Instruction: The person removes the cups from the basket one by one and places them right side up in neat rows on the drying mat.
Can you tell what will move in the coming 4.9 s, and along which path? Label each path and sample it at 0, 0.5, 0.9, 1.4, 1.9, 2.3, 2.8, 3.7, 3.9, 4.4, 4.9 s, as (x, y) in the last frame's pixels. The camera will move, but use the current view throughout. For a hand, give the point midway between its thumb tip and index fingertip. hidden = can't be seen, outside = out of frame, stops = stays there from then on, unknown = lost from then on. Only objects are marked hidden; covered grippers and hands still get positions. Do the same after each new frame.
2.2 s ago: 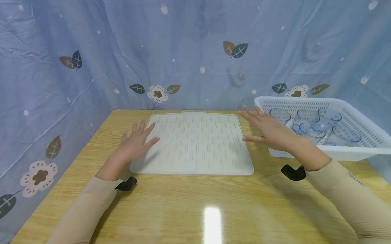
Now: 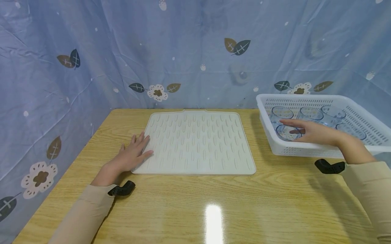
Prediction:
clear blue glass cup: (287, 134) (287, 134) (287, 134) (287, 133) (291, 131) (292, 129) (295, 126) (300, 118) (299, 117) (287, 117) (269, 119)
right hand: (286, 131) (286, 133) (284, 134) (286, 133) (290, 129) (292, 126) (295, 123) (299, 114) (296, 112) (284, 114) (266, 114)

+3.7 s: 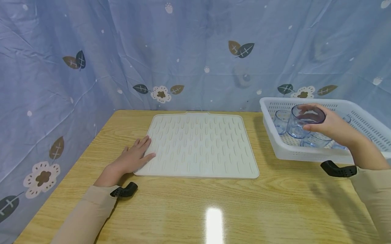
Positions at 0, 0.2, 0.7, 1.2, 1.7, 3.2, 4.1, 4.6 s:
clear blue glass cup: (304, 121) (303, 120) (291, 120) (273, 122) (255, 122) (219, 119) (198, 123) (187, 125)
right hand: (303, 117) (300, 115) (288, 117) (270, 117) (250, 118) (216, 114) (195, 118) (183, 120)

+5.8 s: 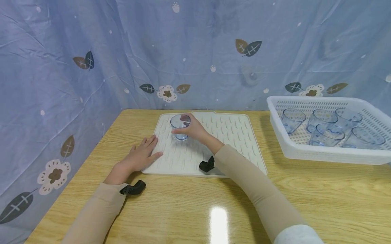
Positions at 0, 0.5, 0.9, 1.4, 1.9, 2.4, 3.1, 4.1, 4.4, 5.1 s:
right hand: (177, 122) (177, 123) (176, 122) (181, 122) (190, 121) (206, 124) (240, 118) (299, 108) (310, 105) (322, 117)

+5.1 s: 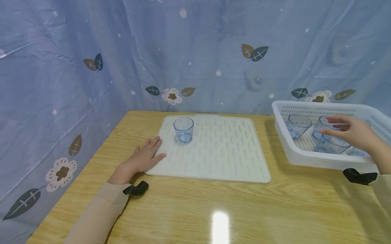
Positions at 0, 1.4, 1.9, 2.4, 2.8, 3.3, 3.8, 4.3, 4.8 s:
clear blue glass cup: (331, 144) (331, 144) (331, 142) (329, 141) (329, 139) (331, 137) (331, 135) (331, 132) (328, 123)
right hand: (328, 123) (338, 132) (336, 137) (332, 141) (332, 139) (332, 133) (331, 129) (329, 125) (325, 118)

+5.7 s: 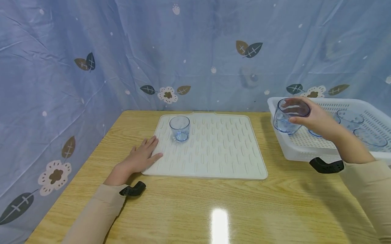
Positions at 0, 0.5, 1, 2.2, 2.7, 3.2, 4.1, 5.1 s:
clear blue glass cup: (290, 115) (270, 117) (252, 117) (220, 126) (216, 128) stops
right hand: (288, 109) (267, 112) (248, 111) (217, 121) (213, 122) (212, 122) (212, 123) (217, 122)

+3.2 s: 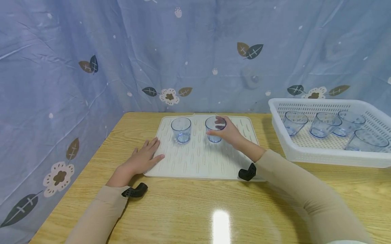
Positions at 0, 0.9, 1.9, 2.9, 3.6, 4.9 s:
right hand: (213, 124) (213, 125) (219, 124) (243, 115) (284, 110) (302, 118)

